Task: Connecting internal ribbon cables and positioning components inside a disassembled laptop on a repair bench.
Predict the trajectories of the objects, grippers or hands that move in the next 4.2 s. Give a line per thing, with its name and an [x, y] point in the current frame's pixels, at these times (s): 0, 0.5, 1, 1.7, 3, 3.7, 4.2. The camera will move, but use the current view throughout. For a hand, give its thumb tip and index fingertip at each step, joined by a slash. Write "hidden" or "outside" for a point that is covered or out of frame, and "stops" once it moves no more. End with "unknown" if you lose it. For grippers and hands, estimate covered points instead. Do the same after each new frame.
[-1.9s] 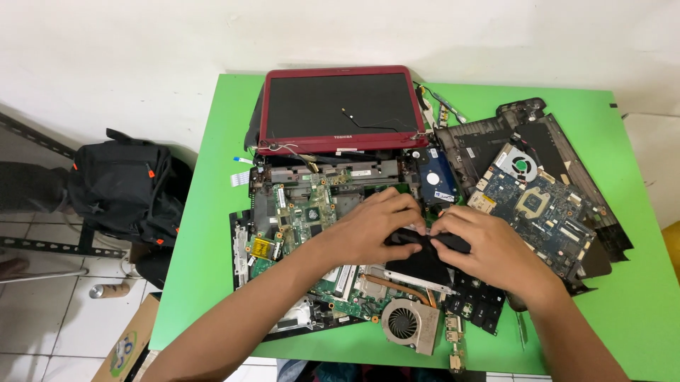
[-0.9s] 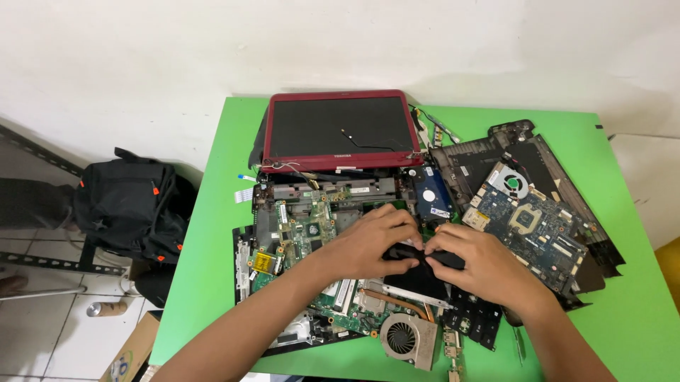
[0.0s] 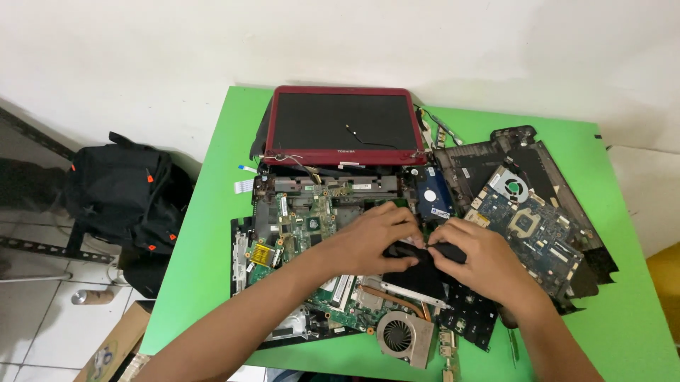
black-handled screwdriver: [449, 251] [446, 256] [447, 262] [450, 255] [447, 268] [451, 260] [453, 256]
right hand: [429, 253]/[431, 246] [425, 258]/[428, 253] [428, 264]/[426, 260] [430, 257]/[435, 251] [425, 270]/[431, 266] [430, 261]/[437, 257] [433, 256]/[442, 254]

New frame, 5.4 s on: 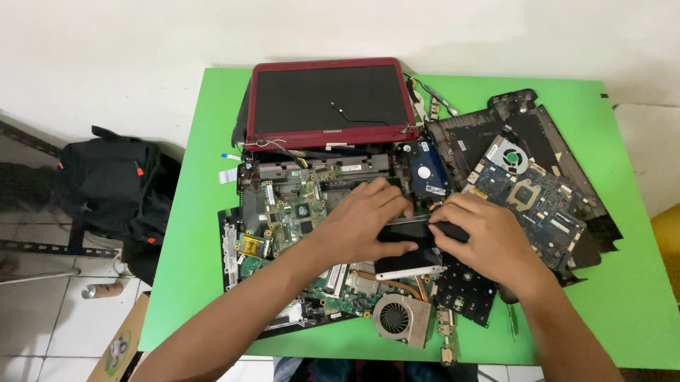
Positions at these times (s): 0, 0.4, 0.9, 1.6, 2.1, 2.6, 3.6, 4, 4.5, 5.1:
black and silver drive caddy: [408, 246] [409, 245] [410, 247] [410, 242] [413, 237] [415, 231] [413, 232] [420, 243] [413, 240] [412, 239]
black-handled screwdriver: [452, 230] [450, 233] [451, 233] [444, 241] [450, 239] [448, 234] [450, 233] [443, 236] [432, 237] [426, 257]
left hand: [413, 248]/[405, 218] [414, 246]/[409, 219] [413, 256]/[409, 225] [416, 267]/[413, 224] [412, 256]/[416, 219] [414, 245]/[419, 212] [412, 271]/[414, 214] [412, 278]/[422, 216] [411, 275]/[424, 203] [411, 274]/[423, 205]
right hand: [430, 229]/[436, 225] [430, 232]/[438, 229] [432, 231]/[435, 227] [424, 242]/[431, 238] [428, 241]/[436, 236] [426, 235]/[431, 230] [428, 234]/[436, 230] [422, 236]/[426, 230] [410, 233]/[412, 228] [406, 254]/[405, 251]

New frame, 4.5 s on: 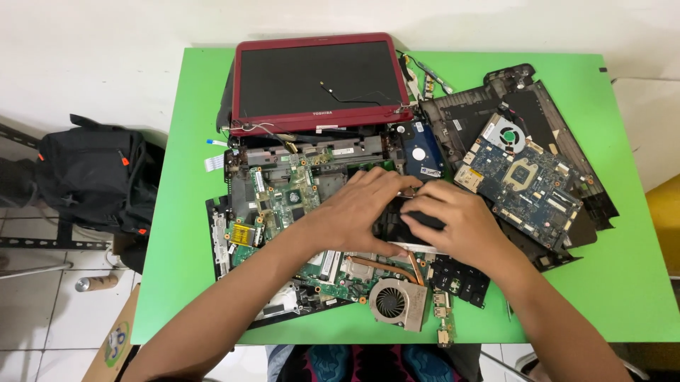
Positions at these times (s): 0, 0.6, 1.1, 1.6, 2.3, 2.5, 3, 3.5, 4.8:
black and silver drive caddy: [408, 224] [407, 223] [403, 223] [409, 224] [410, 224] [409, 221] [409, 221] [410, 221] [416, 211]
black-handled screwdriver: [427, 221] [422, 240] [420, 246] [433, 247] [447, 239] [433, 230] [441, 238] [442, 239] [455, 223]
left hand: [406, 260]/[419, 186] [406, 259]/[418, 188] [405, 265]/[416, 192] [405, 266]/[413, 203] [406, 260]/[412, 204] [405, 261]/[412, 203] [404, 255]/[411, 202] [403, 253]/[413, 204] [414, 219]/[410, 210]
right hand: [405, 217]/[407, 212] [401, 238]/[400, 235] [398, 244]/[397, 243] [414, 251]/[410, 251] [429, 248]/[424, 240] [414, 234]/[414, 228] [421, 244]/[422, 240] [421, 247]/[423, 243] [430, 227]/[424, 218]

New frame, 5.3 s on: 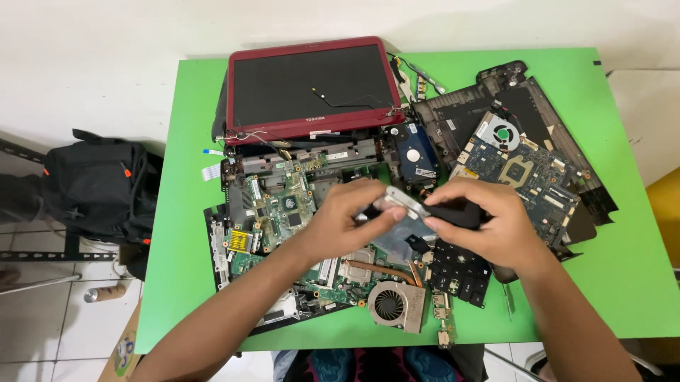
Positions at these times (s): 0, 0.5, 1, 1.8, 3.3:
black and silver drive caddy: [406, 223] [400, 227] [404, 235] stops
black-handled screwdriver: [456, 215] [438, 207] [429, 210] [440, 219] [445, 220]
left hand: [401, 213]/[398, 218] [398, 202]/[406, 187] [392, 207]/[414, 167] [396, 209]/[413, 177] [403, 232]/[416, 201]
right hand: [429, 219]/[427, 202] [422, 210]/[415, 195] [411, 205]/[410, 197] [420, 216]/[419, 214] [425, 225]/[432, 220]

